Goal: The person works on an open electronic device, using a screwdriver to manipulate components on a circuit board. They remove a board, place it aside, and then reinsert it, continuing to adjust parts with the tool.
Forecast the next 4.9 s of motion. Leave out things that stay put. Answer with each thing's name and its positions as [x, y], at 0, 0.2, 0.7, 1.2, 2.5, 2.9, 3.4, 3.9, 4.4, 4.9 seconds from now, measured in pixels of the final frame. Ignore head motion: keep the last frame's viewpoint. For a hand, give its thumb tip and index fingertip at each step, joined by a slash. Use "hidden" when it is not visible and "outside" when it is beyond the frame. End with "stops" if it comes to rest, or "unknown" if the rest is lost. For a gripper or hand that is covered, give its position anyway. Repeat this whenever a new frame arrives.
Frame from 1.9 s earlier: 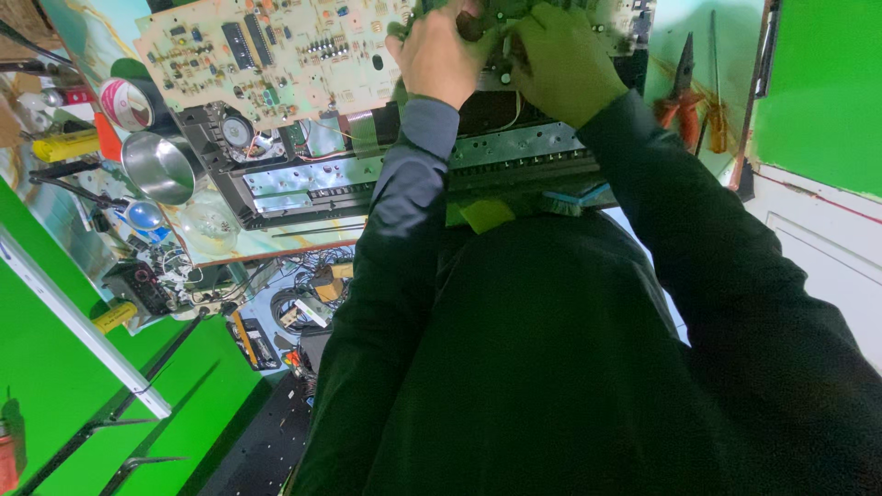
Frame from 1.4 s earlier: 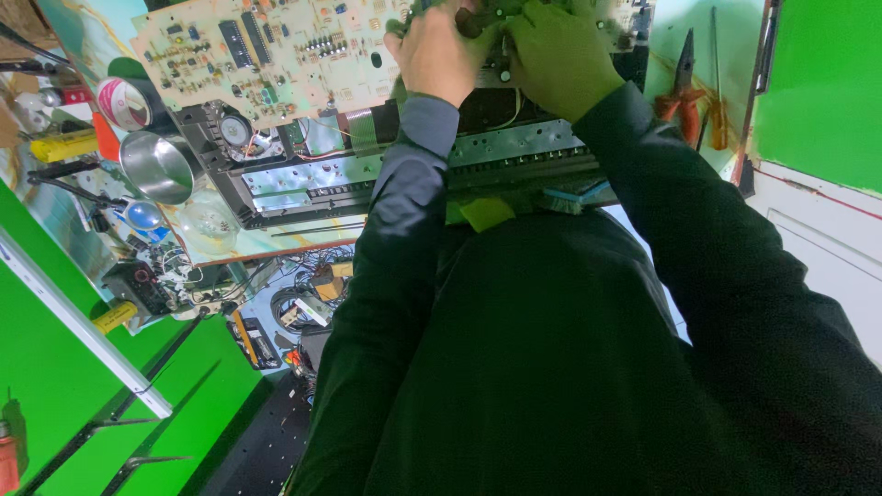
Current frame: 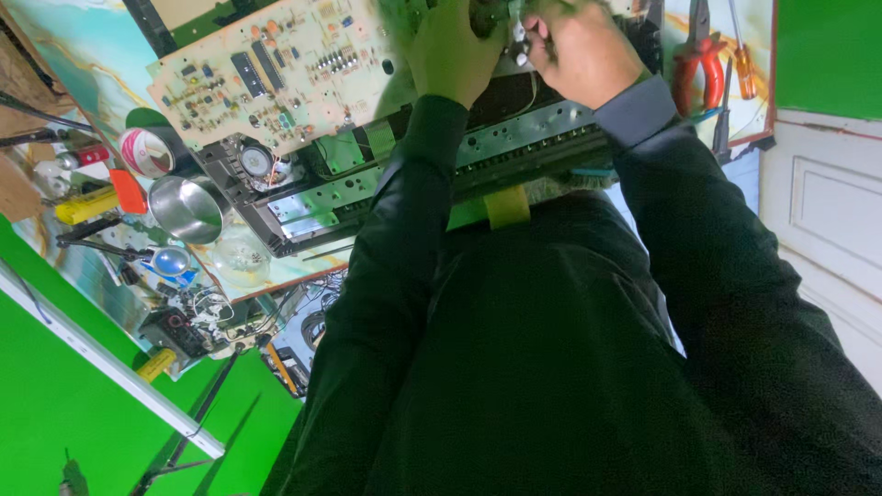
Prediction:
right hand: [539, 41]/[537, 32] [537, 42]/[533, 33] [527, 36]/[532, 26] [526, 45]/[526, 31] stops

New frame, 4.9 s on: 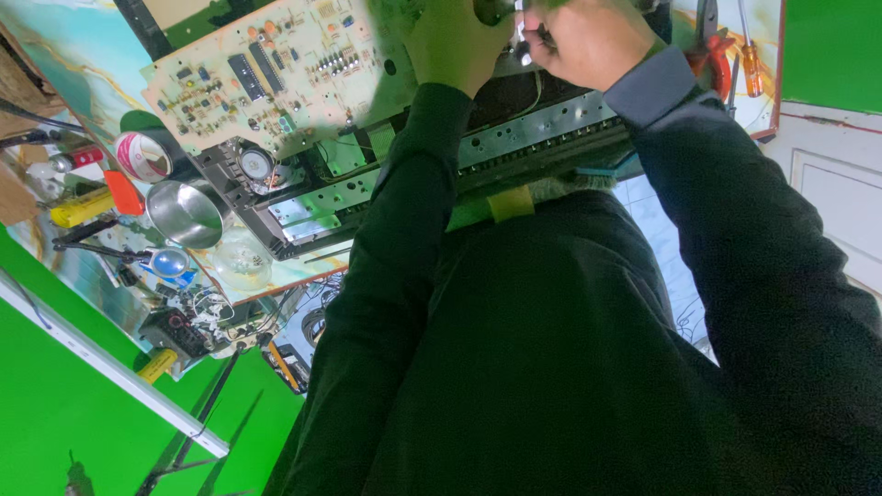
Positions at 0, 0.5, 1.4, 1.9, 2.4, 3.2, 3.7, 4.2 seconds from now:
left hand: [518, 22]/[481, 9] [514, 21]/outside [519, 22]/[478, 4] [517, 21]/[481, 5] [515, 20]/outside [515, 20]/[480, 5] [515, 18]/outside [514, 18]/outside

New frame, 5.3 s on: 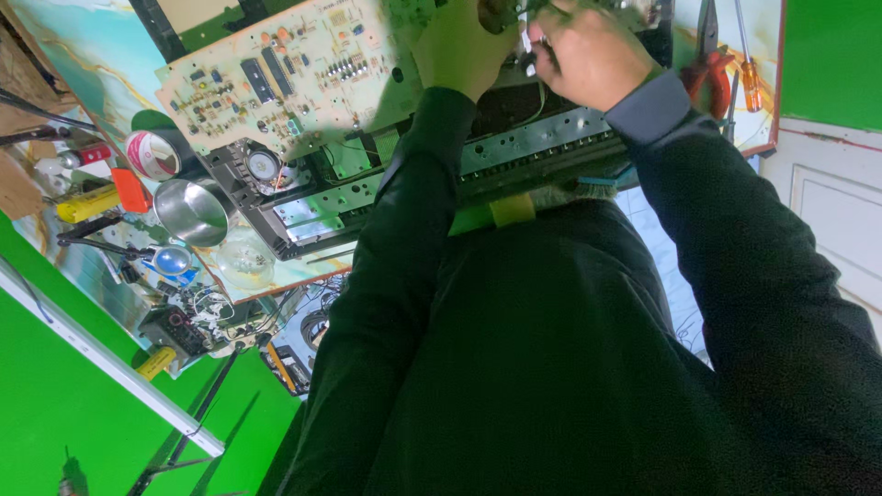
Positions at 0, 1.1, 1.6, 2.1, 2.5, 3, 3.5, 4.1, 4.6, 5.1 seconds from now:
right hand: [545, 51]/[546, 39] [549, 50]/[544, 39] [546, 51]/[550, 36] [547, 49]/[551, 38] [550, 50]/[541, 39] [543, 52]/[545, 36] [539, 45]/[564, 47] [546, 50]/[545, 35] [540, 45]/[554, 39] [547, 48]/[547, 35]

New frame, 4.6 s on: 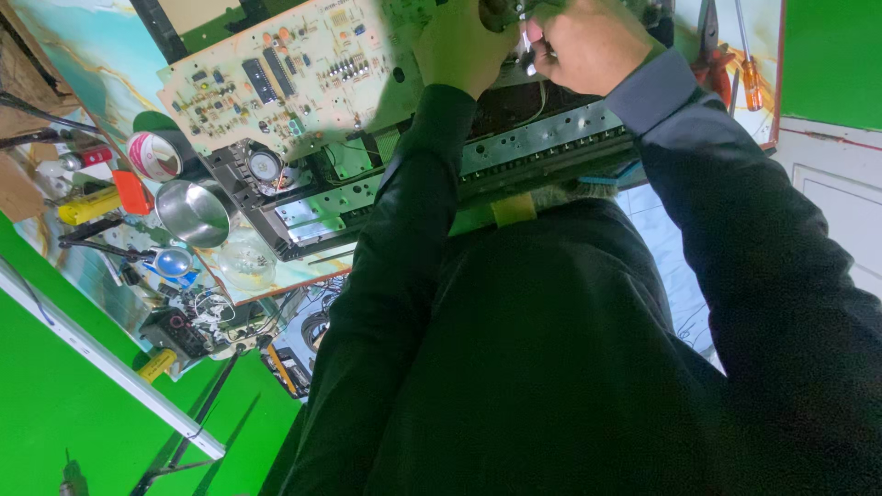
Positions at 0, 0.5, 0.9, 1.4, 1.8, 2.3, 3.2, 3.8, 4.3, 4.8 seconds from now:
left hand: [518, 26]/[489, 6] [521, 27]/[492, 11] [521, 30]/[489, 10] [521, 32]/[490, 12] [519, 29]/[490, 9] [522, 29]/[490, 11] [518, 27]/[486, 5] [521, 24]/outside [525, 24]/outside [520, 33]/outside

